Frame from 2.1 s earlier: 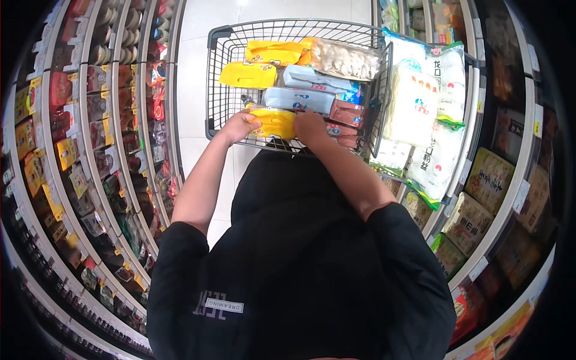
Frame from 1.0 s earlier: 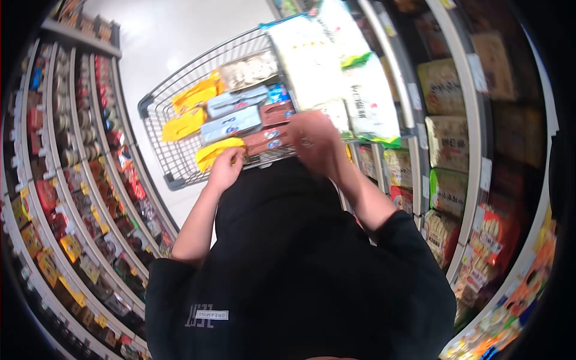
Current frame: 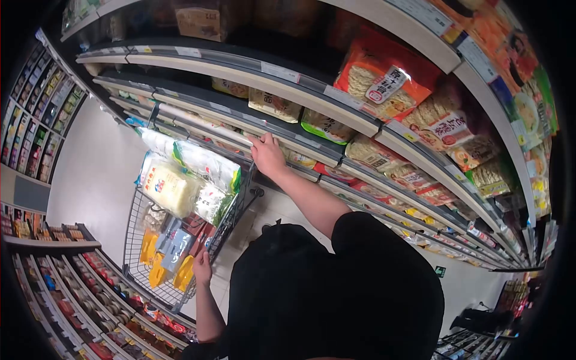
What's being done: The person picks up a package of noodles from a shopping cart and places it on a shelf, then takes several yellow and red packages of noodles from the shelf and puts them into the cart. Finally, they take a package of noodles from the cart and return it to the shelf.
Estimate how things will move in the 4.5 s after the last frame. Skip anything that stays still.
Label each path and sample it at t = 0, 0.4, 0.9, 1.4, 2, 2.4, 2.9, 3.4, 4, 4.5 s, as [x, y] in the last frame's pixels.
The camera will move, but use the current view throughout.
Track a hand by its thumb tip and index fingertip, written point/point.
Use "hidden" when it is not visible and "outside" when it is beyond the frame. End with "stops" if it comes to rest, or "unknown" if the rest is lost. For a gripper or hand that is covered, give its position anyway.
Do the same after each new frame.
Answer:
red noodle package: [385, 79] [385, 79] [385, 79] [385, 77] [388, 111] [224, 226] [154, 295] [158, 301] [170, 299] [171, 297]
left hand: [206, 252]/[206, 250] [214, 257]/[209, 252] [298, 161]/[301, 145] [359, 75]/[346, 59] [371, 140]/[323, 79] [236, 259]/[172, 253] [166, 307]/[138, 311] [168, 311]/[155, 317] [181, 313]/[172, 310] [184, 312]/[177, 309]
right hand: [253, 150]/[251, 137] [301, 163]/[304, 151] [398, 126]/[429, 111] [400, 112]/[428, 96] [403, 147]/[451, 133] [255, 235]/[241, 168] [172, 293]/[146, 274] [163, 287]/[141, 288] [170, 286]/[152, 286] [171, 286]/[158, 278]

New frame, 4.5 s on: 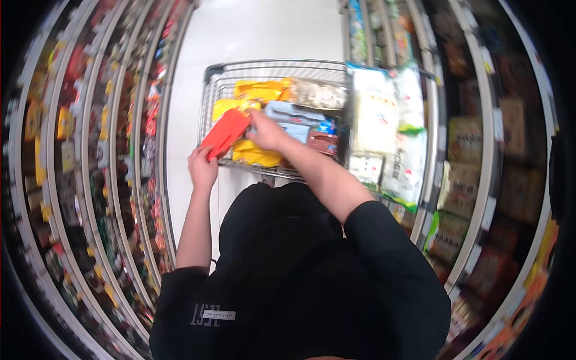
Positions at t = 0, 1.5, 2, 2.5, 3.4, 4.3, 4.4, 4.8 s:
red noodle package: [225, 134] [226, 153] stops
red noodle package: hidden [491, 286] [491, 279] [492, 279] [457, 248] [231, 104] stops
left hand: [211, 157]/[209, 146] [415, 258]/[416, 255] [495, 276]/[506, 268] [489, 267]/[493, 254] [441, 243]/[447, 213] [216, 94]/[217, 91] [214, 92]/[213, 89] [207, 97]/[205, 92]
right hand: [246, 134]/[247, 111] [485, 288]/[477, 291] [487, 288]/[480, 286] [482, 283]/[481, 294] [443, 241]/[484, 242] [254, 95]/[255, 97] [252, 94]/[252, 96] [250, 96]/[261, 88]

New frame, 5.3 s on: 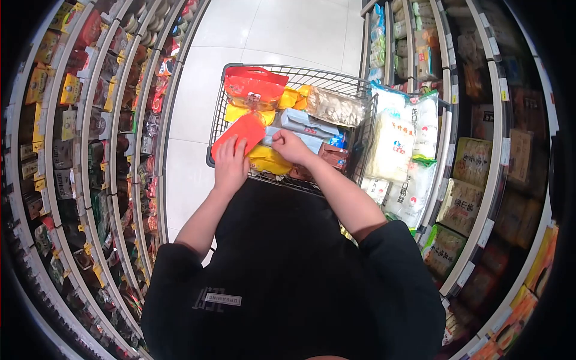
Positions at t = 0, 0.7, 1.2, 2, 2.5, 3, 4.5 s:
red noodle package: [239, 137] [264, 145] [398, 208] [478, 297] [482, 292] [479, 293] [477, 295]
left hand: [247, 158]/[244, 140] [254, 159]/[267, 150] [432, 242]/[450, 244] [475, 290]/[491, 280] [481, 289]/[485, 277] [477, 288]/[481, 280] [299, 152]/[295, 145]
right hand: [272, 145]/[274, 140] [283, 172]/[298, 120] [380, 237]/[408, 202] [462, 315]/[476, 324] [473, 306]/[473, 304] [466, 303]/[471, 310] [401, 236]/[404, 229]

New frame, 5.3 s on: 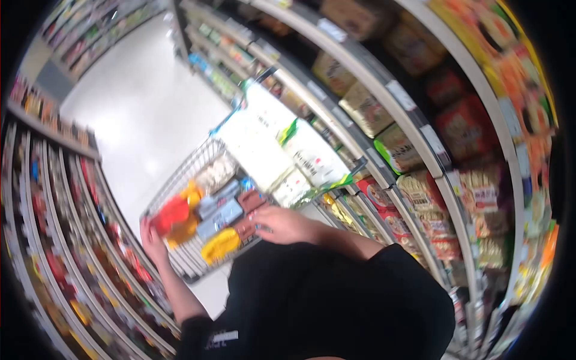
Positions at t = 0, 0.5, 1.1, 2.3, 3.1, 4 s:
wire shopping cart: [239, 184] [239, 184] [239, 184] [239, 184] [236, 190] [217, 169]
red noodle package: [171, 217] [330, 191] [480, 152] [469, 142] [461, 139] [461, 139]
left hand: [151, 227]/[148, 219] [223, 229]/[225, 189] [461, 161]/[464, 105] [465, 143]/[450, 113] [217, 254]/[208, 252] [185, 234]/[180, 234]
right hand: [259, 231]/[255, 226] [302, 213]/[318, 136] [466, 166]/[492, 160] [469, 163]/[480, 157] [350, 146]/[349, 139] [318, 128]/[324, 122]

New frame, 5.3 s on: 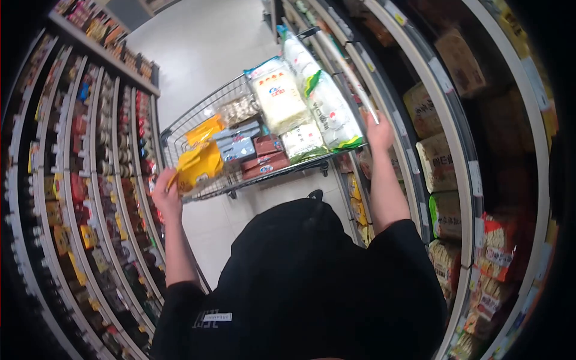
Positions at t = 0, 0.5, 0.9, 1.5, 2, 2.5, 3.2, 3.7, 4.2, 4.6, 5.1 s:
wire shopping cart: [256, 135] [250, 121] stops
yellow noodle package: [199, 167] [211, 111] [459, 134] [506, 143] [504, 138] [503, 129] [505, 118] stops
yellow noodle package: [201, 189] [201, 189] [201, 189] [201, 189] [201, 189] [201, 189] [201, 189] [183, 148] [181, 145] [134, 124] [160, 117]
left hand: [175, 179]/[172, 171] [131, 116]/[144, 98] [473, 113]/[460, 62] [499, 149]/[505, 97] [506, 123]/[509, 92] [492, 104]/[503, 87] [250, 117]/[253, 114] [181, 156]/[183, 149] [171, 148]/[173, 146] [119, 134]/[119, 125] [131, 90]/[121, 79]
right hand: [369, 114]/[379, 110] [260, 151]/[270, 74] [421, 144]/[475, 122] [493, 172]/[511, 173] [498, 148]/[502, 149] [500, 139]/[499, 138] [330, 131]/[327, 123] [244, 129]/[243, 120] [225, 139]/[224, 131] [176, 133]/[168, 103] [190, 97]/[177, 75]

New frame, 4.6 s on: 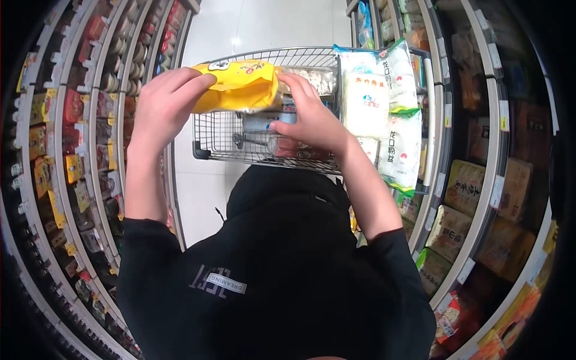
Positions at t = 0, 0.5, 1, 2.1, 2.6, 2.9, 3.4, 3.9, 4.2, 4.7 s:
yellow noodle package: [232, 87] [410, 215] [466, 257] [500, 276] [502, 265] [500, 259] [503, 257] [502, 250] stops
left hand: [198, 89]/[206, 77] [425, 192]/[439, 173] [503, 268]/[505, 259] [495, 257]/[511, 244] [497, 250]/[511, 236] [495, 245]/[509, 228] [495, 245]/[509, 224] [276, 71]/[274, 67] [239, 77]/[239, 71] [236, 82]/[236, 81]
right hand: [277, 120]/[283, 78] [382, 151]/[354, 82] [404, 208]/[413, 181] [483, 274]/[486, 276] [485, 269]/[484, 272] [484, 263]/[480, 270] [483, 260]/[483, 258] [449, 201]/[451, 200] [382, 162]/[384, 158] [372, 159]/[372, 156]

